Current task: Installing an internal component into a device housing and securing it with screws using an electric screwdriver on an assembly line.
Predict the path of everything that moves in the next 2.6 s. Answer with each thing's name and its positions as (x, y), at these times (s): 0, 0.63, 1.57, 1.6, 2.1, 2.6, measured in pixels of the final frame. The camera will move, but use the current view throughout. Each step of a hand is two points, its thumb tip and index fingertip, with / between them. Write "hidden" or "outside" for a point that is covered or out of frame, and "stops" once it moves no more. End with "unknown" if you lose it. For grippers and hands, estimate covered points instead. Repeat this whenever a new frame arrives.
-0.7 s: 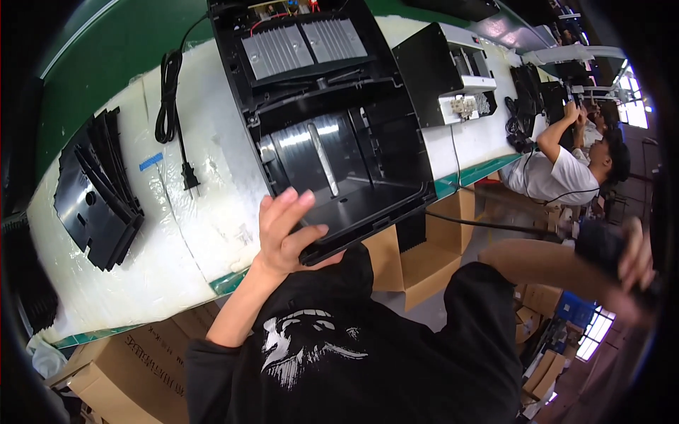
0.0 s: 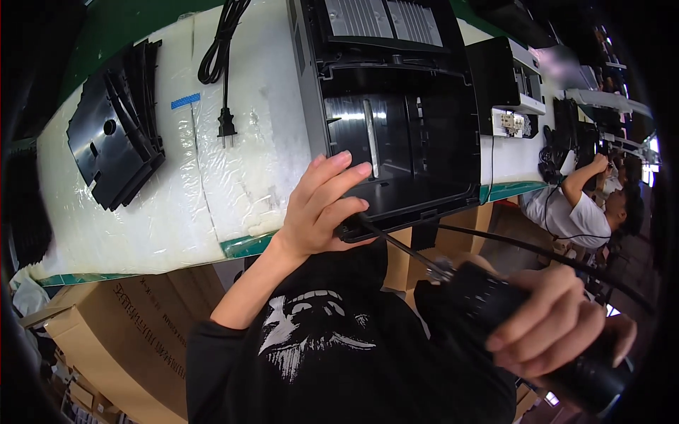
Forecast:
black electric screwdriver: (525, 326) (489, 308) (489, 315) (502, 314) (587, 239) (497, 155)
black plastic device housing: (390, 95) (393, 96) (393, 88) (393, 87) (379, 98) (371, 96)
left hand: (377, 223)/(361, 201) (381, 230)/(365, 201) (388, 223)/(369, 204) (387, 223)/(368, 204) (345, 236)/(315, 218) (344, 243)/(313, 214)
right hand: (535, 381)/(549, 367) (465, 344)/(473, 335) (525, 349)/(491, 332) (539, 368)/(540, 320) (620, 249)/(610, 219) (507, 149)/(522, 157)

